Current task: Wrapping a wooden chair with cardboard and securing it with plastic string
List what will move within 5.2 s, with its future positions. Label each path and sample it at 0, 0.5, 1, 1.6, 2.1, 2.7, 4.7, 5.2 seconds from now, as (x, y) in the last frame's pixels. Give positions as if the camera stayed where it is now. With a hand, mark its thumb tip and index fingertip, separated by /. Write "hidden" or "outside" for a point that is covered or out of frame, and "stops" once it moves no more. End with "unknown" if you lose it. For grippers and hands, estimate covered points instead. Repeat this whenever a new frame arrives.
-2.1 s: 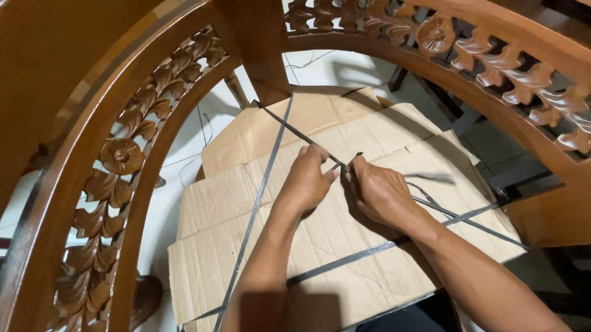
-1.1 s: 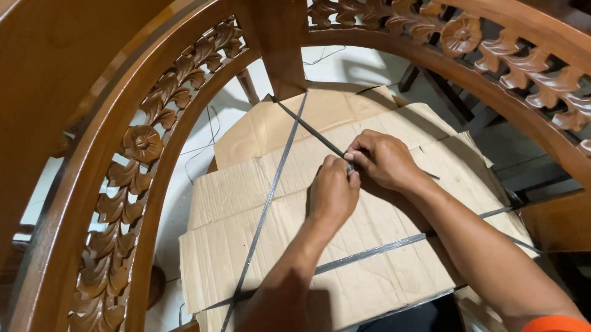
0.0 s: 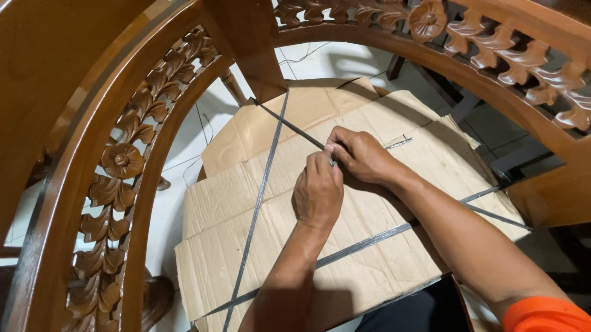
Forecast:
long black plastic string: (331, 153) (338, 156) (342, 155) (344, 156) (350, 156) stops
left hand: (333, 165)/(330, 157) (335, 165)/(333, 164) (340, 164)/(342, 165) (344, 168)/(344, 167) (344, 169)/(342, 172) (320, 263)/(265, 233) unknown
right hand: (327, 147)/(330, 147) (340, 148)/(345, 146) (352, 162)/(354, 158) (350, 155)/(357, 160) (367, 131)/(373, 136) (371, 128)/(385, 90) (383, 226)/(380, 194) outside

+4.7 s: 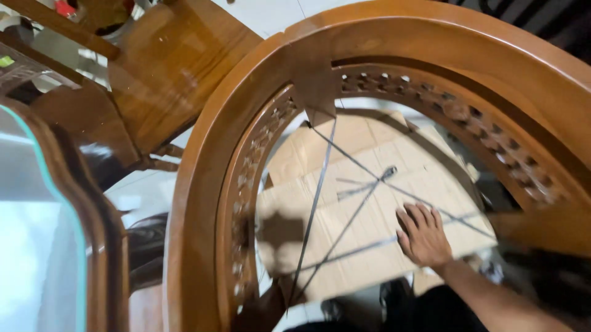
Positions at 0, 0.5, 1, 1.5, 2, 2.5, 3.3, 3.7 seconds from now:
right hand: (397, 232)/(397, 211) outside/(394, 323) outside outside outside outside outside outside

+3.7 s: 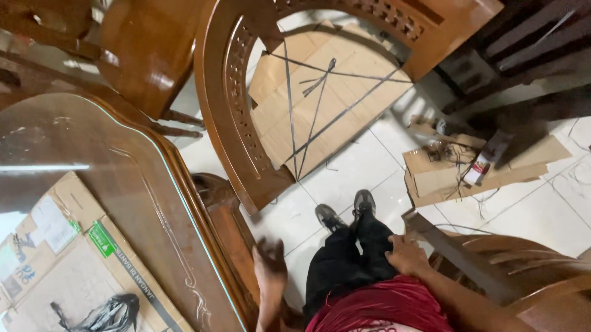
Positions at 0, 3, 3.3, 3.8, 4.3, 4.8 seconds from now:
folded cardboard strip: hidden (322, 176) (274, 196) (250, 185) (264, 187) (260, 194)
left hand: (279, 241)/(265, 239) (229, 189)/(224, 184) (278, 223)/(249, 226) (276, 174)/(263, 182) (271, 178)/(258, 186) (278, 181)/(275, 178)
right hand: (385, 251)/(389, 240) (332, 157)/(325, 151) (280, 184)/(269, 177) (299, 147)/(295, 142) (337, 156)/(333, 154) (333, 161)/(332, 158)

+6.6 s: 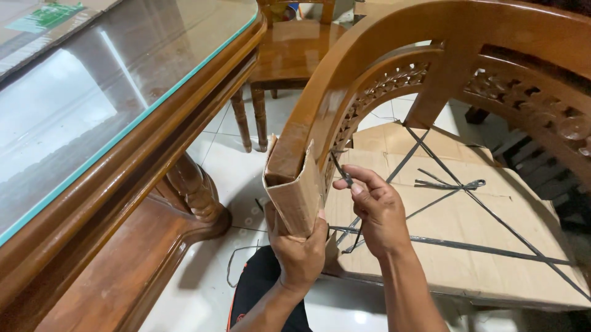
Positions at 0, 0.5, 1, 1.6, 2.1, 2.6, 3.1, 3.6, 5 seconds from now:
folded cardboard strip: (297, 203) (300, 205) (302, 203) (309, 216) (313, 215) (304, 214) (307, 213) (302, 201) (306, 209)
short black plastic string: (348, 182) (346, 185) (332, 170) hidden hidden (329, 197) (277, 200) (322, 215) (287, 172)
left hand: (318, 214)/(291, 196) (319, 215)/(296, 201) (320, 215)/(294, 196) (287, 217)/(303, 199) (286, 182)/(288, 163) (280, 155)/(296, 161) (256, 209)/(279, 211) (316, 256)/(327, 250) (271, 167)/(288, 173)
right hand: (350, 186)/(344, 169) (354, 192)/(351, 179) (338, 174)/(331, 163) (329, 227)/(315, 169) (356, 232)/(319, 170) (296, 222)/(307, 173) (306, 221)/(342, 199) (311, 221)/(329, 195) (292, 218)/(308, 178)

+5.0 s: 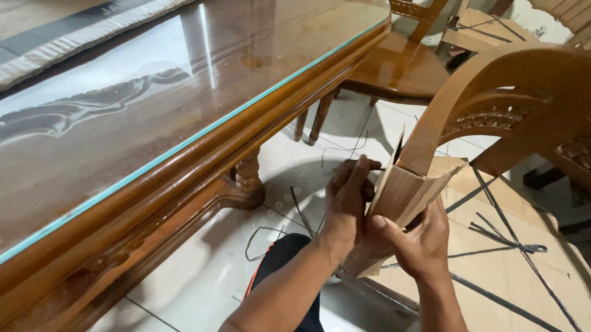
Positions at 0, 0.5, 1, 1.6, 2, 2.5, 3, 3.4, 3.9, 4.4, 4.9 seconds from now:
folded cardboard strip: (395, 210) (392, 210) (407, 208) stops
short black plastic string: (380, 170) (384, 244) (424, 232) (407, 242) (412, 237) (400, 229) (394, 218) (397, 224) (396, 222) stops
left hand: (366, 160)/(378, 171) (379, 243)/(390, 230) (403, 234)/(418, 223) (412, 247)/(406, 241) (416, 250)/(420, 232) (397, 226)/(402, 219) (389, 228)/(388, 206) (388, 235)/(397, 219) (383, 237)/(392, 225) (382, 233)/(378, 223) (384, 232)/(379, 224)
right hand: (377, 214)/(397, 182) (372, 222)/(412, 185) (427, 267)/(431, 255) (424, 263)/(438, 228) (417, 253)/(419, 240) (406, 248)/(407, 244) (404, 235)/(402, 221) (400, 225)/(404, 226) (397, 233)/(402, 227) (396, 237)/(409, 219) (401, 222)/(406, 225)

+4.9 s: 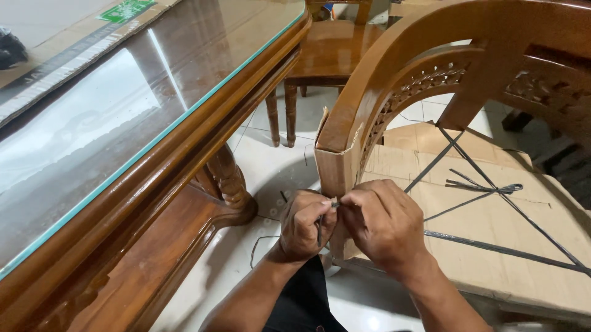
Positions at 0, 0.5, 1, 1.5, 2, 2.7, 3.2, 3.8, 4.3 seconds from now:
folded cardboard strip: (338, 184) (338, 184) (338, 184) (338, 184) (338, 184) (338, 184) (338, 184) (336, 171) (332, 186)
short black plastic string: (336, 202) (339, 202) (339, 206) (343, 201) (339, 201) (333, 199) (331, 202) (339, 203) (350, 200)
left hand: (332, 212)/(326, 206) (336, 208)/(334, 205) (337, 209)/(334, 203) (332, 206)/(321, 203) (322, 194)/(313, 203) (324, 196)/(315, 207) (328, 206)/(320, 191) (358, 166)/(319, 114) (354, 206)/(341, 186)
right hand: (342, 199)/(348, 201) (343, 196)/(346, 191) (344, 208)/(353, 208) (385, 200)/(377, 202) (369, 221)/(362, 233) (364, 209)/(363, 216) (332, 210)/(330, 202) (336, 218)/(329, 211) (360, 195)/(355, 206)

